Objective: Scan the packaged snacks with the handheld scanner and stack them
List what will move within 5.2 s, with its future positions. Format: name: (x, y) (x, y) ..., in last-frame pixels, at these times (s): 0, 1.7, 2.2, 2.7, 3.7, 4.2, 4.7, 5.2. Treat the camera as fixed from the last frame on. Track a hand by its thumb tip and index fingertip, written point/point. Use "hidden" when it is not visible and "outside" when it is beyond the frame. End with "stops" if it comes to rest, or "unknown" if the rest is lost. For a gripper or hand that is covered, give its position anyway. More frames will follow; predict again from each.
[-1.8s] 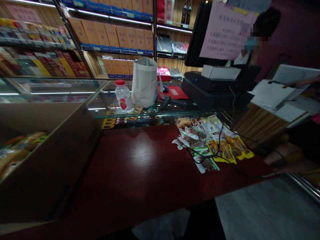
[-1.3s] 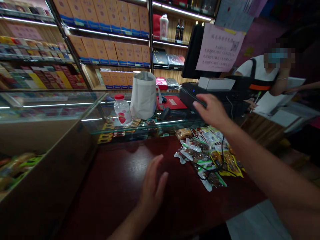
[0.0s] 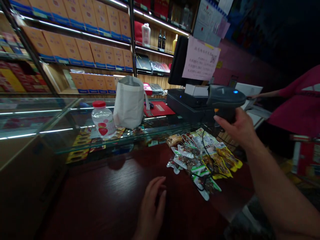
black handheld barcode scanner: (226, 101) hidden hidden outside (201, 174) (198, 180) (198, 177) (199, 189)
green-edged clear snack packet: (207, 187) (207, 187) (207, 187) (205, 184) (181, 182) (179, 185) (184, 190) (161, 165)

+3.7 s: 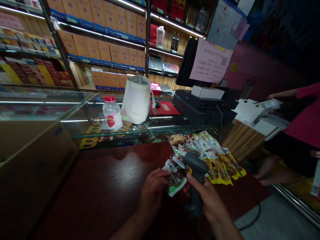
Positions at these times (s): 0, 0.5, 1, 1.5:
black handheld barcode scanner: (196, 175) (193, 180) (193, 177) (192, 189)
green-edged clear snack packet: (175, 179) (173, 181) (176, 187) (158, 161)
left hand: (162, 183)/(167, 184) (158, 172)/(159, 166) (168, 179)/(166, 181) (153, 166)/(152, 165)
right hand: (186, 174)/(188, 175) (183, 187)/(187, 177) (188, 188)/(191, 181) (188, 198)/(191, 205)

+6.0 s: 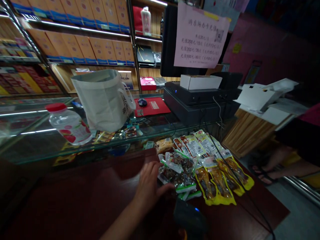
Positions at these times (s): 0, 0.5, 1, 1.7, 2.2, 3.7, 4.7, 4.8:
black handheld barcode scanner: hidden hidden hidden (169, 210) (161, 233) outside (203, 239) (203, 239)
green-edged clear snack packet: hidden (173, 161) (169, 163) (137, 218) (121, 196) (28, 209) (36, 198) (36, 198)
left hand: (172, 183)/(164, 165) (176, 165)/(169, 158) (166, 166)/(161, 168) outside/(121, 222) (104, 214)/(110, 203) (31, 219)/(31, 207) (161, 190)/(168, 177) (163, 184)/(169, 176)

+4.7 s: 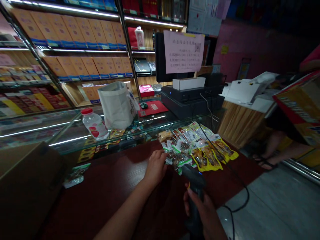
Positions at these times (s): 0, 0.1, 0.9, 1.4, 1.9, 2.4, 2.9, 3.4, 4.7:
black handheld barcode scanner: (194, 185) (194, 184) (180, 180) (177, 178) (169, 186) (164, 188) (168, 189) (171, 192) (197, 188)
green-edged clear snack packet: (170, 159) (173, 158) (158, 188) (156, 184) (142, 169) (142, 169) (138, 167) (89, 172) (89, 172)
green-edged clear snack packet: hidden hidden hidden hidden hidden hidden (159, 161) (159, 161) (146, 166)
left hand: (164, 165)/(169, 155) (166, 161)/(170, 155) (146, 203)/(149, 202) (146, 187)/(153, 183) (138, 177)/(135, 181) (139, 177)/(136, 181) (134, 175)/(130, 180) (98, 178)/(100, 169) (146, 175)/(140, 171)
right hand: (188, 188)/(187, 189) (188, 187)/(187, 188) (167, 186)/(173, 187) (162, 184)/(171, 185) (161, 193)/(166, 200) (155, 196)/(161, 203) (159, 198)/(165, 196) (165, 197)/(165, 199) (189, 195)/(187, 194)

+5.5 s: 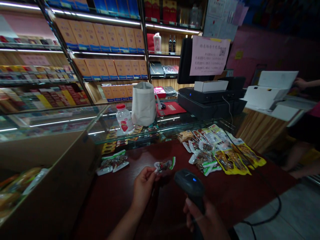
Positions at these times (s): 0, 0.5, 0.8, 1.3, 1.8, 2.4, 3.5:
black handheld barcode scanner: (191, 189) (193, 190) (195, 188) (203, 188) (236, 184) (243, 180) (201, 172)
green-edged clear snack packet: (165, 166) (165, 167) (148, 159) (137, 156) stops
green-edged clear snack packet: hidden hidden hidden (201, 157) (201, 157) (199, 145) (170, 171)
left hand: (159, 170)/(155, 172) (159, 172)/(155, 173) (143, 168)/(140, 168) (136, 167)/(136, 166) (187, 159)/(190, 160) (196, 144)/(193, 149) (168, 175)/(165, 177)
right hand: (188, 197)/(185, 207) (190, 197)/(186, 199) (192, 196)/(188, 199) (201, 196)/(194, 198) (231, 182)/(223, 181) (239, 181)/(228, 182) (192, 176)/(194, 173)

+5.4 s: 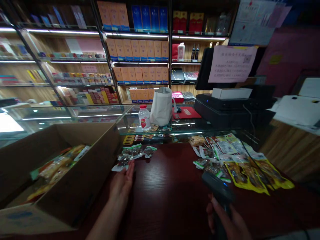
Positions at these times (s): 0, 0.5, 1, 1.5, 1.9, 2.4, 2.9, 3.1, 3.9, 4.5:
black handheld barcode scanner: hidden (246, 197) (244, 194) (221, 184) (210, 183) (212, 187) (225, 187) (223, 182) (203, 181) (205, 187)
green-edged clear snack packet: (204, 165) (204, 165) (210, 167) (196, 179) (189, 176) (190, 195) (197, 190) (197, 179) (179, 163) (177, 162)
left hand: (127, 170)/(127, 163) (174, 168)/(174, 164) (198, 165)/(201, 165) (188, 182)/(185, 169) (185, 176)/(183, 174) (183, 176)/(183, 176) unknown

